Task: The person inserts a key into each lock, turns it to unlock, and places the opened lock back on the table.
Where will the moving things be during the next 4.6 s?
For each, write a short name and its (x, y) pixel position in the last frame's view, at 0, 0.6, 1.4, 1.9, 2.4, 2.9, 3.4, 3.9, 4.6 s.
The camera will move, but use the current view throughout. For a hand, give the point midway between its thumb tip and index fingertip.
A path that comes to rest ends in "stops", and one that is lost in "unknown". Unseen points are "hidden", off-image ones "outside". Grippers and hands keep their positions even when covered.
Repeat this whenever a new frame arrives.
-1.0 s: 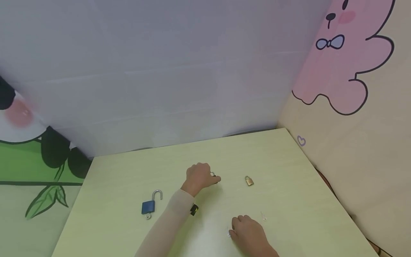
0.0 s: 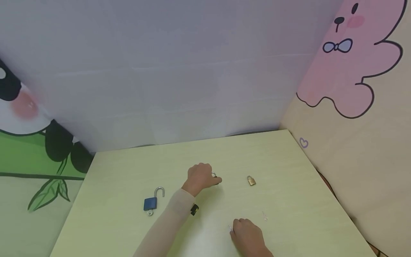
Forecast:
small silver key set: (231, 229) (229, 228) (225, 212) (222, 198) (220, 195) (220, 192) (218, 190) hidden hidden
right hand: (228, 231) (225, 231) (220, 214) (218, 199) (216, 195) (215, 192) (214, 191) (209, 191) (208, 191)

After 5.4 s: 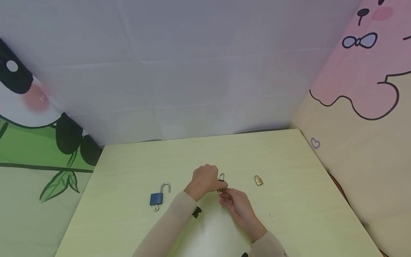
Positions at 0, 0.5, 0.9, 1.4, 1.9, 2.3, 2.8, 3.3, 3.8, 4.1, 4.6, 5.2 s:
small black padlock: (222, 181) (222, 188) (223, 190) (223, 188) (224, 189) (225, 187) (226, 182) (228, 182) (228, 182) (228, 183) stops
left hand: (212, 183) (211, 190) (211, 191) (212, 189) (213, 191) (212, 189) (215, 185) (215, 184) (216, 184) (216, 185) stops
right hand: (217, 189) (226, 186) (224, 188) (226, 190) (227, 190) (228, 190) (231, 192) (231, 197) (235, 203) (235, 204) (237, 205) (239, 204)

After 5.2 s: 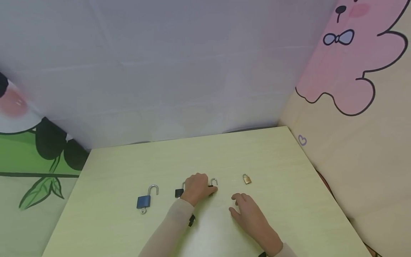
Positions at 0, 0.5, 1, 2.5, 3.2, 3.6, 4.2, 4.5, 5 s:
small silver key: (259, 216) (259, 216) (259, 216) (259, 216) (258, 212) (256, 212) (251, 199) (248, 195) (247, 192)
left hand: (204, 188) (212, 183) (233, 178) (242, 176) (239, 176) stops
right hand: (226, 204) (231, 205) (240, 206) (255, 215) (254, 214) (254, 214) (245, 201) (244, 196) (243, 192)

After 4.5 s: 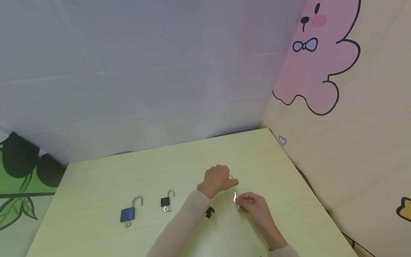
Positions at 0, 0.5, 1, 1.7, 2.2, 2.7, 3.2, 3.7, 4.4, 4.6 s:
small brass padlock: (231, 180) (233, 182) (232, 183) (229, 183) (228, 182) (226, 183) (225, 189) (224, 192) stops
small silver key: (235, 198) (234, 194) (232, 192) (229, 191) (226, 193) (223, 192) hidden hidden hidden hidden
left hand: (224, 181) (224, 183) (223, 183) (220, 184) (220, 186) (217, 185) (214, 192) stops
right hand: (231, 199) (230, 195) (228, 193) (224, 192) (222, 192) (222, 194) (229, 192) stops

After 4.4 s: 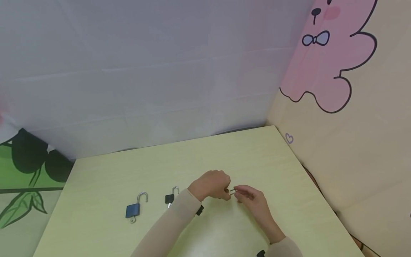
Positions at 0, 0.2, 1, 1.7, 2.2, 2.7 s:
small brass padlock: (229, 191) (229, 191) (231, 190) (232, 181) stops
left hand: (217, 192) (217, 192) (221, 191) (224, 184) stops
right hand: (229, 191) (230, 192) (234, 193) (236, 197) (239, 201) (240, 204)

